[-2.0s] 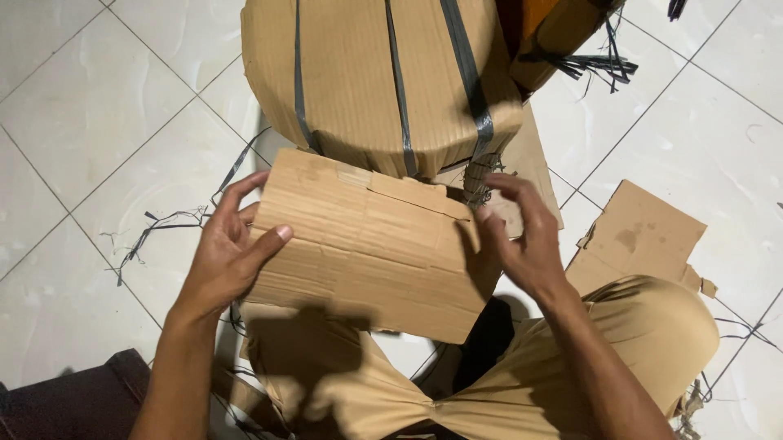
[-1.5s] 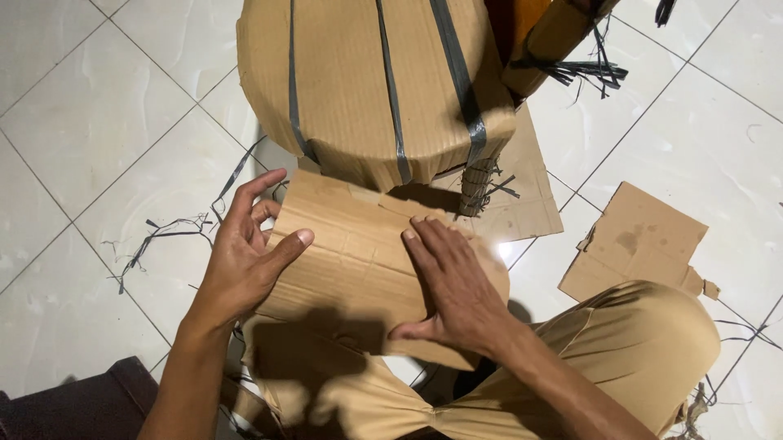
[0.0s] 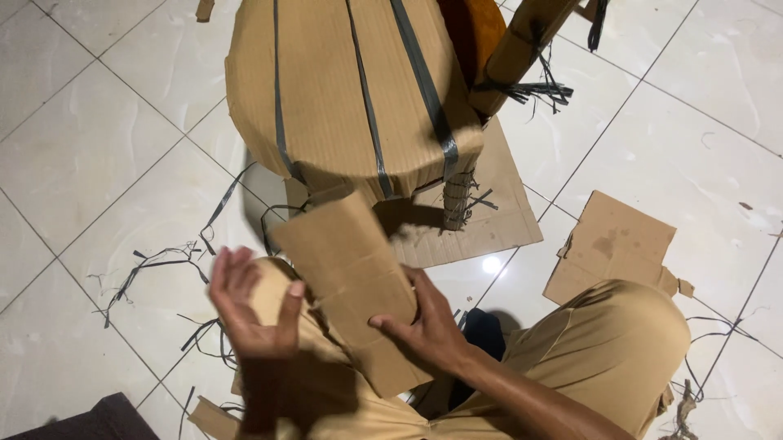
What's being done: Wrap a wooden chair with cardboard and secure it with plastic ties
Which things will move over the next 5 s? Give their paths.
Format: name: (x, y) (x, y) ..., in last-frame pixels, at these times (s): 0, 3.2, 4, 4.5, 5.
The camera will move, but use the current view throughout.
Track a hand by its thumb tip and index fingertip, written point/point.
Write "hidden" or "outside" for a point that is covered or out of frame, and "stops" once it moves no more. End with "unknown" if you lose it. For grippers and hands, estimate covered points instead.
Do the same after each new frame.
long creased cardboard sheet: (352, 287) (297, 292) (599, 206) outside outside
left hand: (296, 287)/(228, 250) (293, 354)/(291, 335) (542, 278)/(548, 246) unknown
right hand: (372, 324)/(388, 270) (740, 294)/(764, 297) (639, 321)/(589, 260) unknown

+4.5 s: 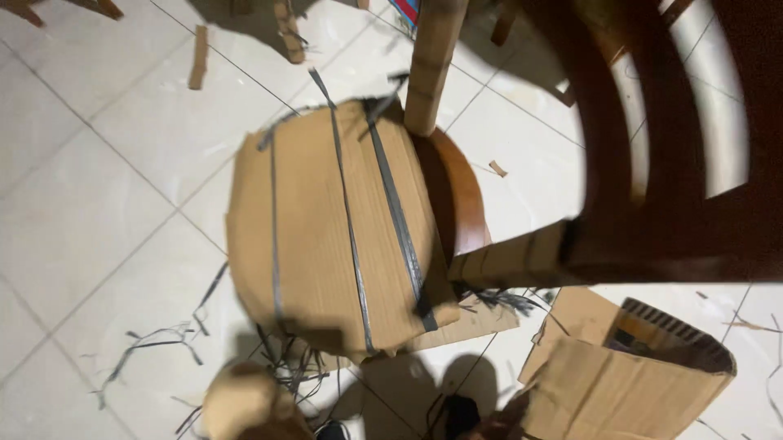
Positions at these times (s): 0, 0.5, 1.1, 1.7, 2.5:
long creased cardboard sheet: outside outside (509, 255) (402, 306) (330, 240)

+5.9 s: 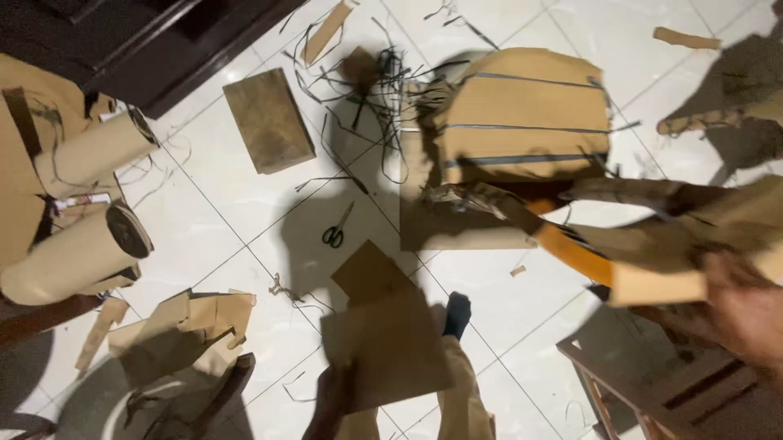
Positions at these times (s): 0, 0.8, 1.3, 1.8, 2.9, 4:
long creased cardboard sheet: (703, 251) (514, 227) (518, 204) (514, 209) (490, 125) (593, 157)
squarish cardboard sheet: (385, 348) (372, 236) (384, 180) (385, 187) (371, 28) (478, 104)
black plastic tie strip: hidden (538, 297) (536, 269) (546, 282) (479, 169) (576, 216)
left hand: (350, 360)/(355, 381) (348, 275)/(328, 286) (348, 214)/(343, 219) (357, 218)/(344, 235) (325, 30)/(307, 38) (485, 151)/(497, 103)
right hand: (677, 305)/(707, 260) (454, 279)/(442, 261) (459, 233)/(455, 217) (471, 247)/(473, 237) (430, 115)/(428, 125) (520, 174)/(545, 153)

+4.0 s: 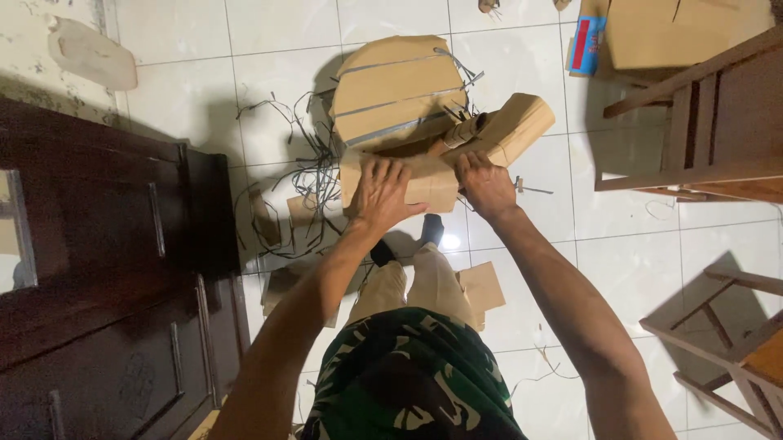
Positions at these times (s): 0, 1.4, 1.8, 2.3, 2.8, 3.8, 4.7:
long creased cardboard sheet: (499, 141) (471, 166) (465, 183) (466, 181) (477, 171) (493, 175) (497, 179)
squarish cardboard sheet: (398, 183) (370, 205) (333, 211) (334, 211) (353, 197) (380, 189) (372, 190)
black plastic tie strip: (524, 187) (466, 198) (457, 196) (463, 186) (475, 181) (530, 226) (525, 227)
left hand: (428, 204)/(408, 172) (379, 232)/(372, 198) (349, 241)/(341, 193) (358, 237)/(344, 191) (381, 228)/(372, 183) (389, 199)/(382, 173) (421, 219)/(423, 194)
right hand: (465, 189)/(466, 167) (423, 234)/(435, 190) (434, 227)/(445, 203) (458, 222)/(465, 197) (464, 220)/(474, 191) (448, 219)/(469, 187) (458, 217)/(463, 196)

